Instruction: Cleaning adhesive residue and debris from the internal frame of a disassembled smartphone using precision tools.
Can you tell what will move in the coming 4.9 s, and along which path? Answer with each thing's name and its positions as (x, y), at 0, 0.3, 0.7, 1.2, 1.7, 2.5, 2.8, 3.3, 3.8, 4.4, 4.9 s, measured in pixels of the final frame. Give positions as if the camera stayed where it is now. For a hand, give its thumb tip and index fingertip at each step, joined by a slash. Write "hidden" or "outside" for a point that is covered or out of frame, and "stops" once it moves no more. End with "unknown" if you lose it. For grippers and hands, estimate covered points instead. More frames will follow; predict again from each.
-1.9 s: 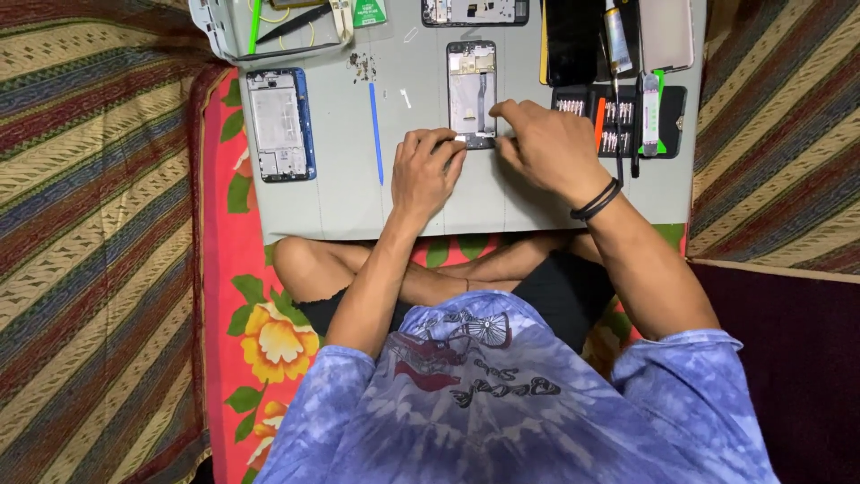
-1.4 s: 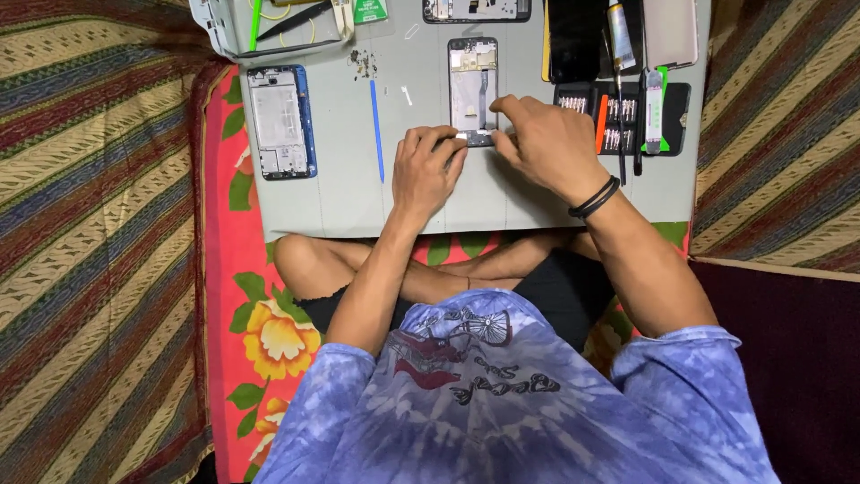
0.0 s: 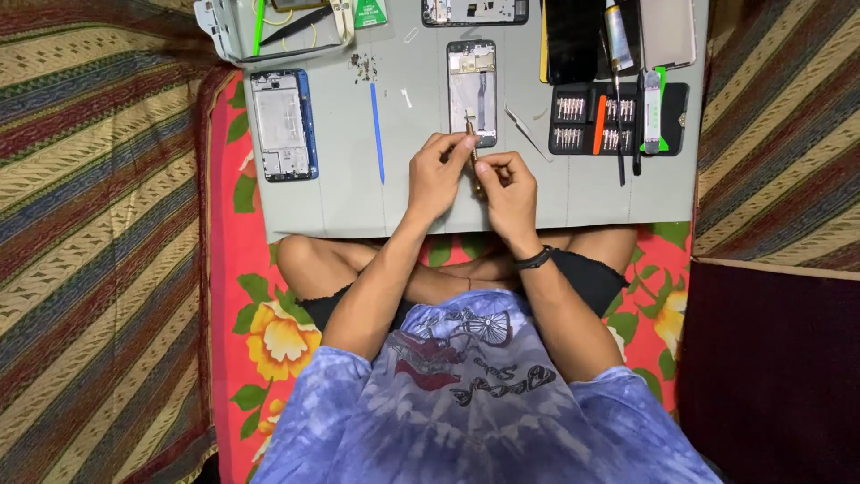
gold precision screwdriver: (474, 159) (459, 155) (457, 162) (448, 158) (446, 158) (447, 155) (446, 156) (445, 155) (448, 154) (462, 168) (537, 140)
silver metal tweezers: (528, 134) (518, 127) (510, 131) (498, 138) (497, 142) (533, 37) (525, 16) (536, 73) (521, 117) stops
left hand: (470, 141)/(472, 141) (463, 141)/(460, 142) (466, 152)/(459, 148) (466, 152)/(461, 143) (466, 155)/(461, 145) (462, 153)/(459, 143) (461, 152)/(458, 141) (461, 153)/(458, 142) (462, 150)/(456, 141) (476, 169)/(469, 159) (468, 154)/(466, 147)
right hand: (481, 164)/(482, 162) (516, 144)/(526, 129) (513, 141)/(518, 132) (501, 150)/(500, 138) (499, 151)/(497, 141) (539, 45)/(539, 38) (537, 17)/(538, 8) (537, 87)/(542, 77) (514, 127)/(522, 113) (481, 168)/(470, 157) (516, 132)/(513, 128)

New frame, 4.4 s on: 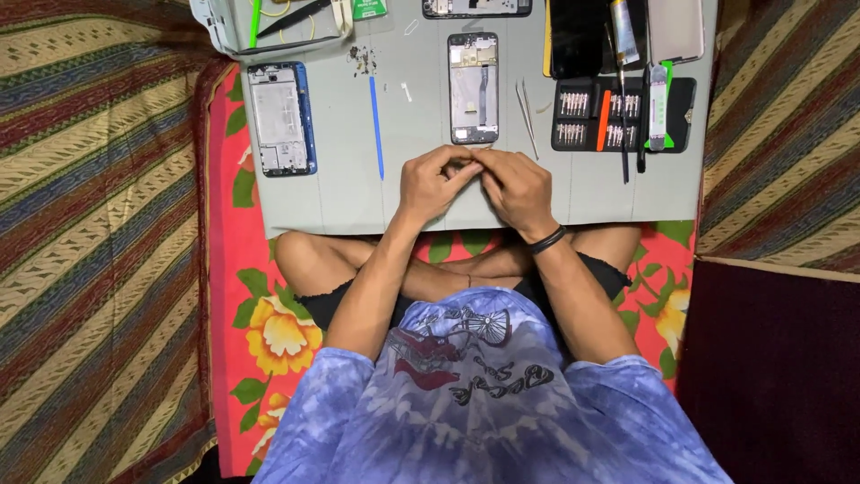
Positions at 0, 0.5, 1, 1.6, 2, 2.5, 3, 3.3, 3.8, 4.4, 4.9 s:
gold precision screwdriver: (464, 163) (540, 135) (531, 132) (531, 133) (530, 133) (530, 134) (536, 136) (512, 147) (494, 150) (537, 108) (532, 104)
left hand: (478, 164)/(471, 154) (471, 149)/(468, 142) (472, 150)/(469, 144) (472, 150)/(470, 145) (471, 151)/(470, 145) (471, 151)/(470, 146) (471, 150)/(468, 143) (470, 147)/(462, 123) (462, 146)/(457, 127) stops
right hand: (483, 163)/(472, 152) (519, 127)/(516, 123) (513, 126)/(510, 131) (512, 126)/(509, 132) (511, 125)/(509, 131) (511, 125)/(509, 131) (521, 129)/(518, 122) (514, 138)/(510, 123) (510, 147)/(506, 138) (540, 118)/(535, 110) (533, 115)/(534, 108)

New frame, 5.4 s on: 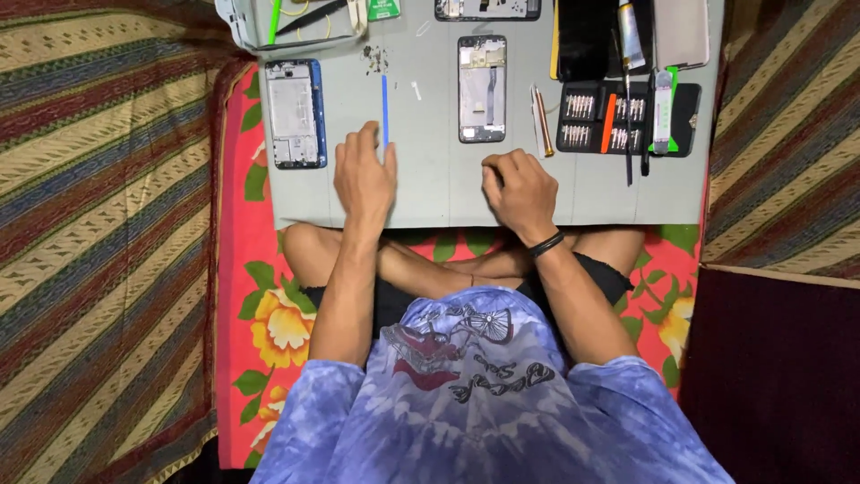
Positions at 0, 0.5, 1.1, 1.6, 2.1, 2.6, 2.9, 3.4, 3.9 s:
blue plastic spudger: (384, 118) (374, 134) (376, 139) (529, 166) (559, 142) (552, 143) (559, 136) stops
left hand: (388, 147)/(377, 127) (366, 163)/(362, 155) (363, 159)/(362, 154) (479, 169)/(484, 161) (481, 142)/(473, 123) (482, 143)/(474, 124) (482, 142)/(474, 125) (480, 142)/(473, 125) (491, 149)/(487, 129)
right hand: (489, 167)/(488, 165) (490, 166)/(489, 165) (488, 167)/(487, 165) (517, 163)/(507, 163) (553, 132)/(545, 138) (542, 132)/(536, 141) (553, 127)/(544, 135) stops

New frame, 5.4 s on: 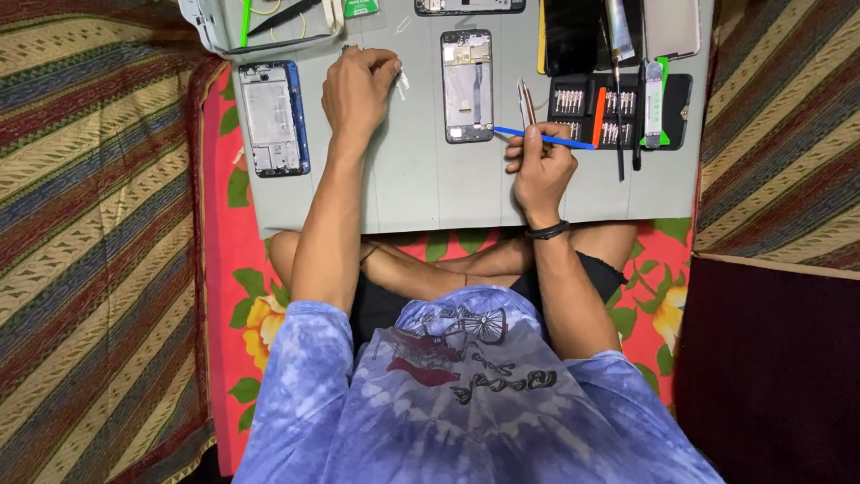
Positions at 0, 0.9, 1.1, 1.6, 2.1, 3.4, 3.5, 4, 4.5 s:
blue plastic spudger: (544, 137) (540, 137) (539, 130) (541, 122) (545, 121) (524, 147) (528, 147) (521, 148) (521, 146)
left hand: (393, 63)/(392, 63) (460, 143)/(449, 123) stops
right hand: (531, 129)/(529, 132) (530, 126)/(522, 135) (529, 119)/(521, 129) (532, 110)/(524, 120) (541, 112)/(529, 121) (499, 129)/(506, 154) (501, 134)/(509, 150) (502, 139)/(501, 138) (502, 139)/(499, 138)

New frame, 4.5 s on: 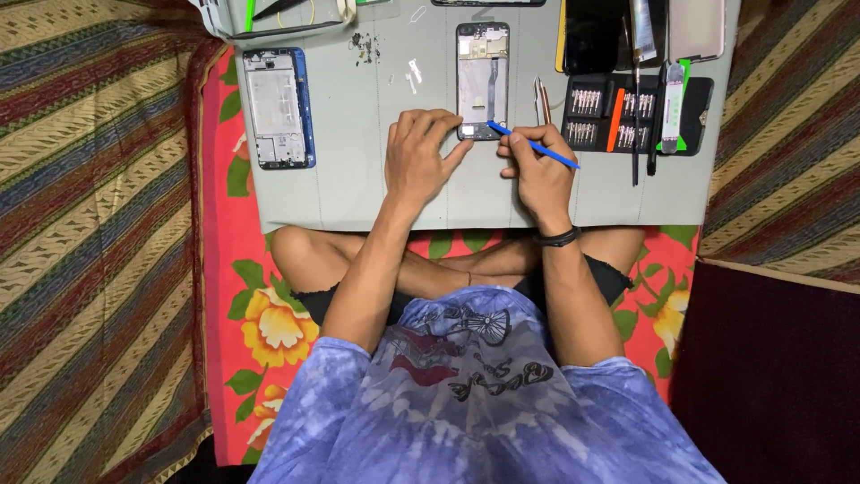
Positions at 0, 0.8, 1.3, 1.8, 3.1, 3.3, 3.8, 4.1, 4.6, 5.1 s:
blue plastic spudger: (533, 145) (537, 135) (536, 128) (514, 123) (513, 92) (513, 96) (505, 123) (511, 97) (512, 77) (552, 128)
left hand: (472, 140)/(461, 122) (471, 139)/(462, 125) (472, 140)/(457, 108) (472, 139)/(457, 106) (468, 141)/(454, 107) (468, 141)/(453, 106) (470, 137)/(455, 106) (466, 140)/(453, 106) (467, 140)/(453, 109) (470, 142)/(463, 113)
right hand: (514, 137)/(512, 136) (520, 129)/(516, 128) (514, 128)/(511, 122) (494, 124)/(487, 122) (494, 107)/(491, 102) (495, 109)/(491, 104) (490, 126)/(484, 124) (494, 109)/(490, 106) (495, 93)/(493, 91) (530, 127)/(528, 123)

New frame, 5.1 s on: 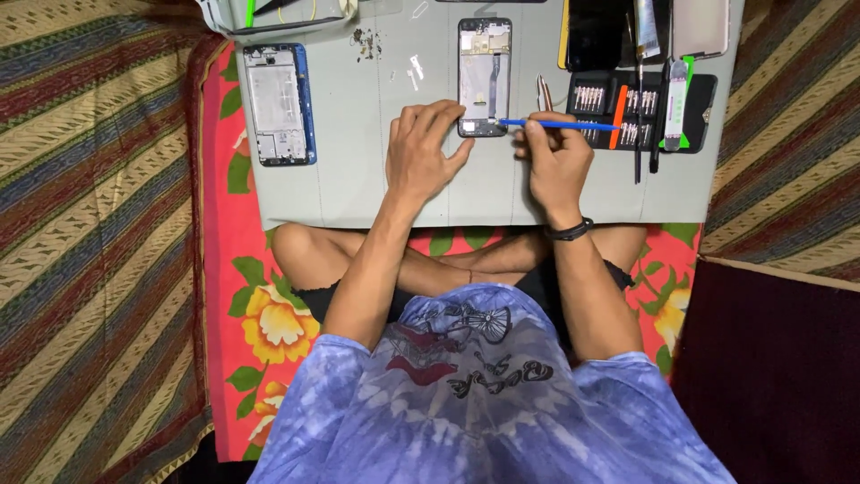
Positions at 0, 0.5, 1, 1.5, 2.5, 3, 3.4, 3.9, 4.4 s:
blue plastic spudger: (555, 124) (556, 140) (534, 130) (507, 140) (500, 131) (472, 168) (472, 181) (589, 137) (547, 126)
left hand: (471, 138)/(464, 109) (470, 135)/(464, 108) (451, 133)/(462, 109) (454, 131)/(462, 110) (456, 133)/(461, 112) (456, 135)/(461, 114) (456, 134)/(461, 114) (466, 135)/(461, 111) (467, 135)/(459, 110)
right hand: (532, 124)/(530, 119) (531, 136)/(529, 132) (527, 140)/(553, 105) (509, 137)/(496, 135) (492, 129)/(484, 129) (469, 175)/(466, 169) (467, 189)/(464, 180) (591, 138)/(576, 132) (543, 118)/(562, 92)

